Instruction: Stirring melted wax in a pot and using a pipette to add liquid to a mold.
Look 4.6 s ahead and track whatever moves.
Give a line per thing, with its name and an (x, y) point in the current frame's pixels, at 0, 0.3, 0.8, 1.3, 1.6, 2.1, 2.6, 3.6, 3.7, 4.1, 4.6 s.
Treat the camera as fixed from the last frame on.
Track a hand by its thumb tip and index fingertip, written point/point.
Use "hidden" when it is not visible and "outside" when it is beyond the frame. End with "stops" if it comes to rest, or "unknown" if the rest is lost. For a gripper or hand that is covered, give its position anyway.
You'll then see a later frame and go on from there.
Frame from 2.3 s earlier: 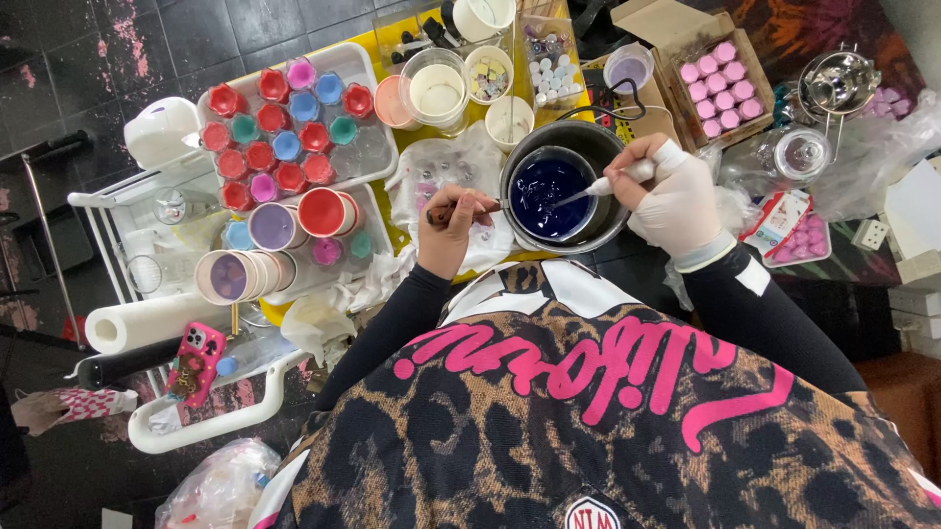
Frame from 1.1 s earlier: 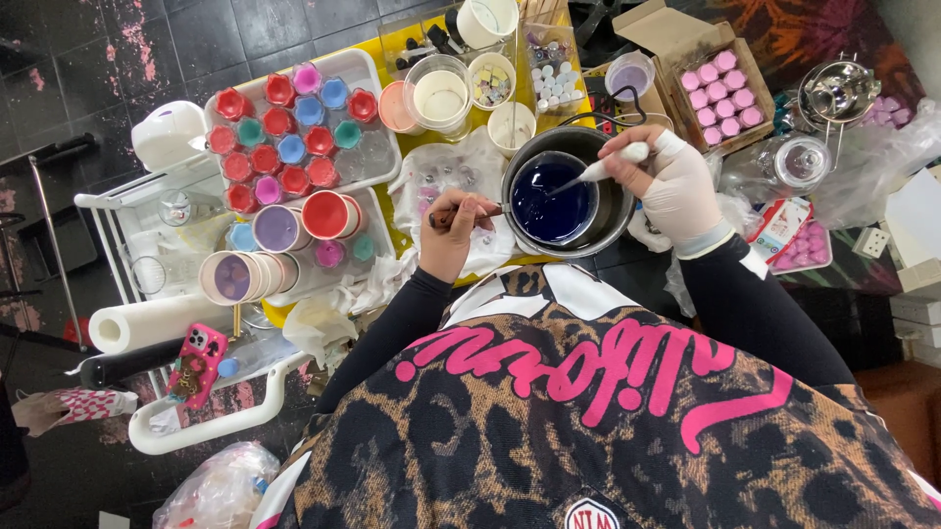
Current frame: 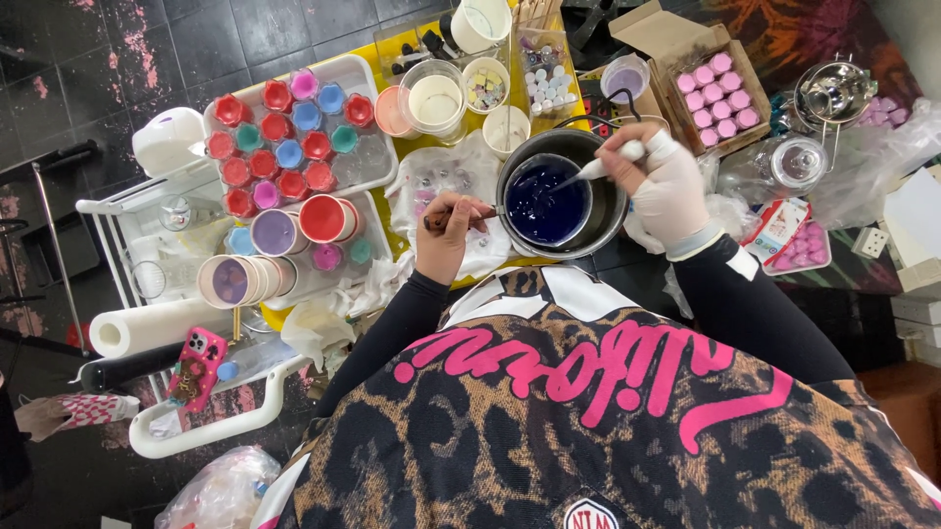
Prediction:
white-handled metal stirring spoon: (593, 169) (605, 166) (587, 191) (602, 165) (603, 171) (581, 183) (608, 170) (605, 171) (595, 163) (580, 176) (602, 179)
right hand: (607, 158)/(610, 147) (617, 151)/(620, 138) (595, 181)/(596, 167) (611, 149)/(611, 138) (611, 153)/(611, 140) (591, 174)/(590, 157) (618, 149)/(614, 134) (614, 149)/(611, 135) (606, 151)/(605, 136) (591, 165)/(588, 152) (611, 157)/(605, 145)

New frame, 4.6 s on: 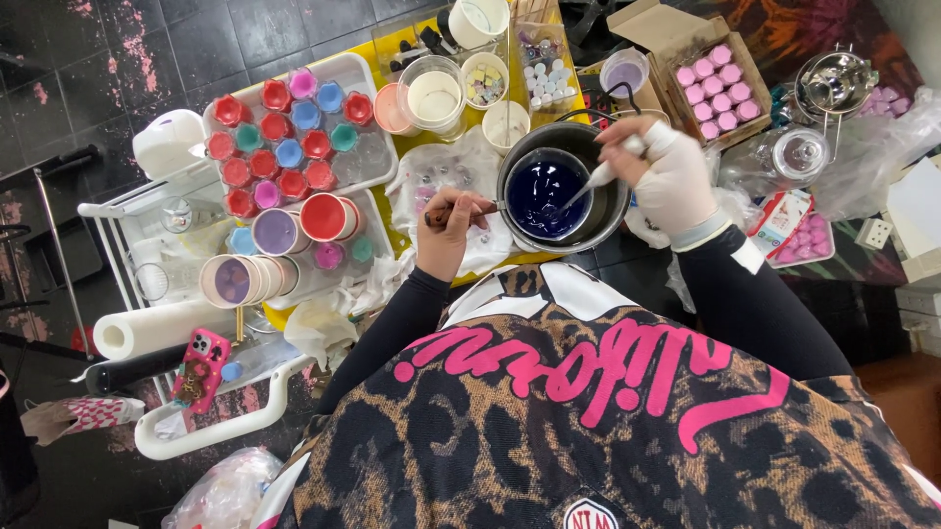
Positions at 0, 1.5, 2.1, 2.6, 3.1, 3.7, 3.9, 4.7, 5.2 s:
white-handled metal stirring spoon: (601, 175) (600, 171) (599, 184) (596, 175) (602, 192) (601, 195) (606, 172) (600, 170) (606, 179)
small wax melting pot with wooden handle: (548, 194) (539, 194) (538, 195) (532, 198) (543, 187) (547, 174) (541, 173) stops
left hand: (465, 198)/(473, 207) (456, 200)/(467, 210) (450, 201)/(459, 211) (447, 205)/(441, 201) (458, 200)/(458, 197) (484, 201)/(478, 192) (478, 201)/(470, 195) (471, 199)/(463, 199) (472, 200)/(462, 201)
right hand: (611, 152)/(604, 140) (606, 151)/(598, 144) (609, 170)/(610, 156) (618, 185)/(622, 178) (626, 179)/(631, 171) (622, 186)/(630, 175) (631, 173)/(643, 163) (618, 182)/(630, 172) (638, 170)/(649, 161)

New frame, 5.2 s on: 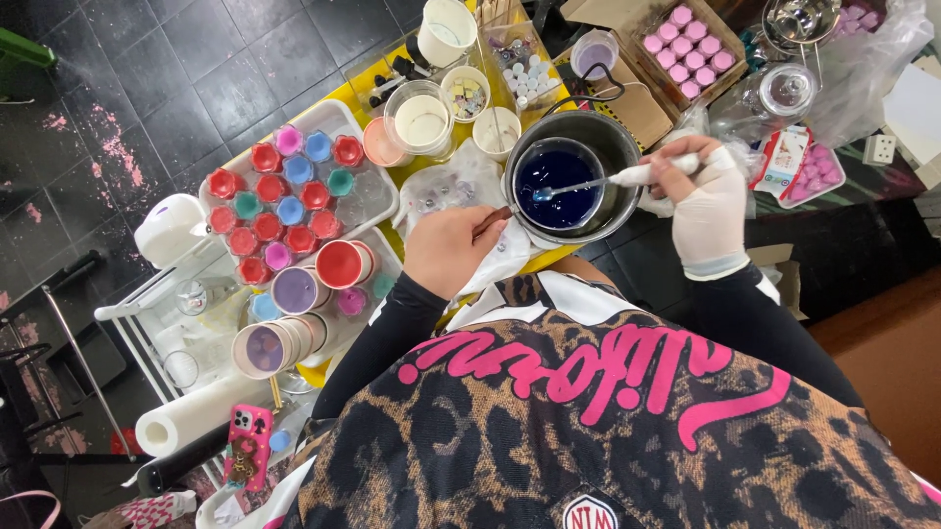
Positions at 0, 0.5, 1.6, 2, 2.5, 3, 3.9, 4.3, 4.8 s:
white-handled metal stirring spoon: (629, 176) (644, 168) (645, 160) (648, 155) (643, 153) (636, 171) (661, 153) (637, 157) (654, 171)
right hand: (660, 162)/(670, 151) (676, 181)/(693, 168) (656, 141)/(651, 107) (658, 141)/(652, 108) (672, 148)/(675, 124) (664, 178)/(673, 159) (696, 155)/(710, 129) (660, 160)/(670, 125) (673, 167)/(694, 153)

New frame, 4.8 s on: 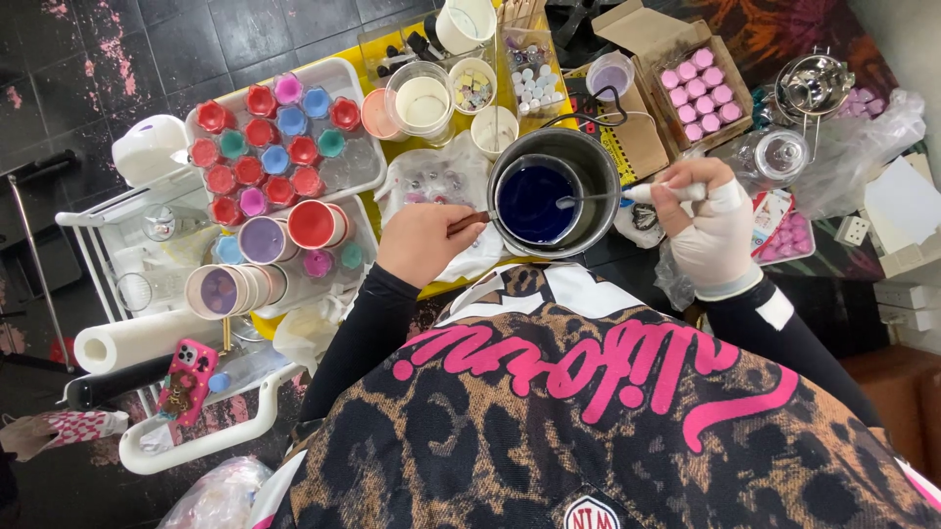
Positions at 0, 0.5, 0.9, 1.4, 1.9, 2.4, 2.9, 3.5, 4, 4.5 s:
white-handled metal stirring spoon: (637, 194) (620, 203) (619, 205) (620, 192) (603, 188) (591, 200) (603, 184) (597, 197) (598, 178) (600, 182)
right hand: (655, 194)/(677, 184) (624, 207)/(644, 201) (621, 211)/(633, 202) (627, 199)/(642, 189) (608, 198)/(610, 185) (595, 206)/(595, 190) (608, 183)/(615, 175) (606, 204)/(606, 191) (605, 176)/(609, 167) (602, 186)/(606, 181)

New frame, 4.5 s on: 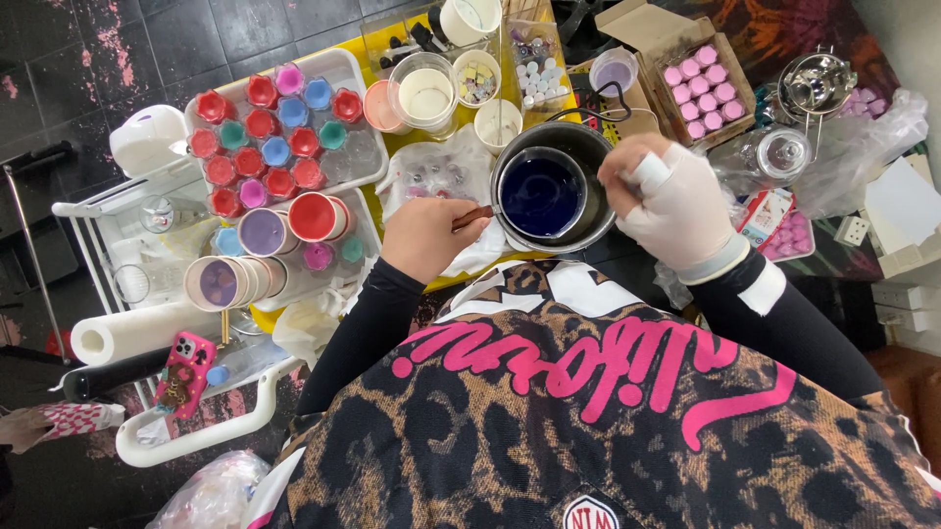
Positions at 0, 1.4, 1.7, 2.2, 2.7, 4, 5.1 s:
white-handled metal stirring spoon: (606, 173) (586, 202) (541, 229) (543, 235) (554, 242) (581, 238) (573, 186)
right hand: (608, 178)/(612, 173) (593, 211)/(604, 203) (559, 263)/(565, 256) (565, 287)/(559, 274) (574, 299)/(562, 285) (612, 277)/(613, 270) (583, 206)/(592, 203)

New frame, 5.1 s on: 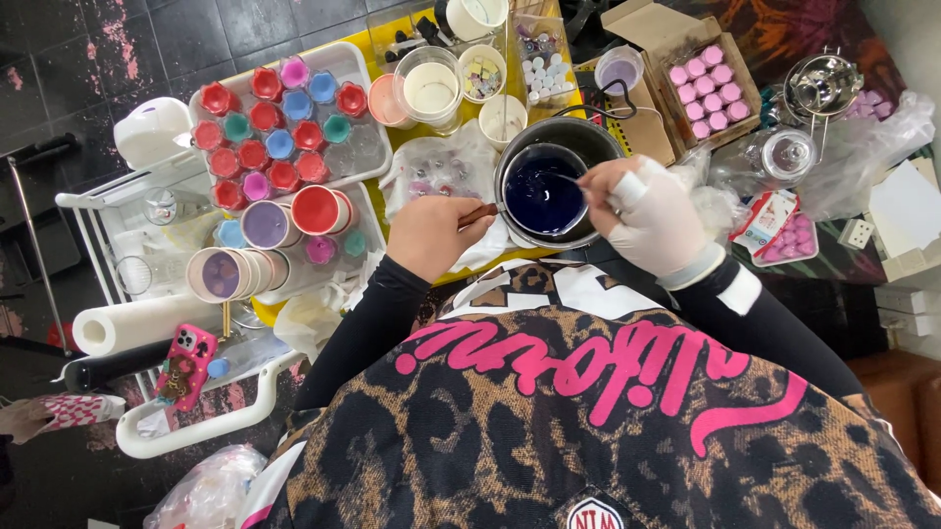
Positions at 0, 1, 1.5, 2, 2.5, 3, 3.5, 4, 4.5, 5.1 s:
white-handled metal stirring spoon: (582, 182) (544, 232) (570, 232) (598, 175) (579, 199) (587, 210) (551, 207) (579, 215) (600, 221) (605, 164)
right hand: (592, 203)/(602, 200) (565, 263)/(574, 256) (593, 248)/(607, 245) (605, 189)/(609, 175) (589, 196)/(598, 186) (594, 208)/(602, 198) (568, 226)/(578, 224) (602, 238)/(617, 234) (640, 248)/(656, 231) (615, 171)/(620, 154)

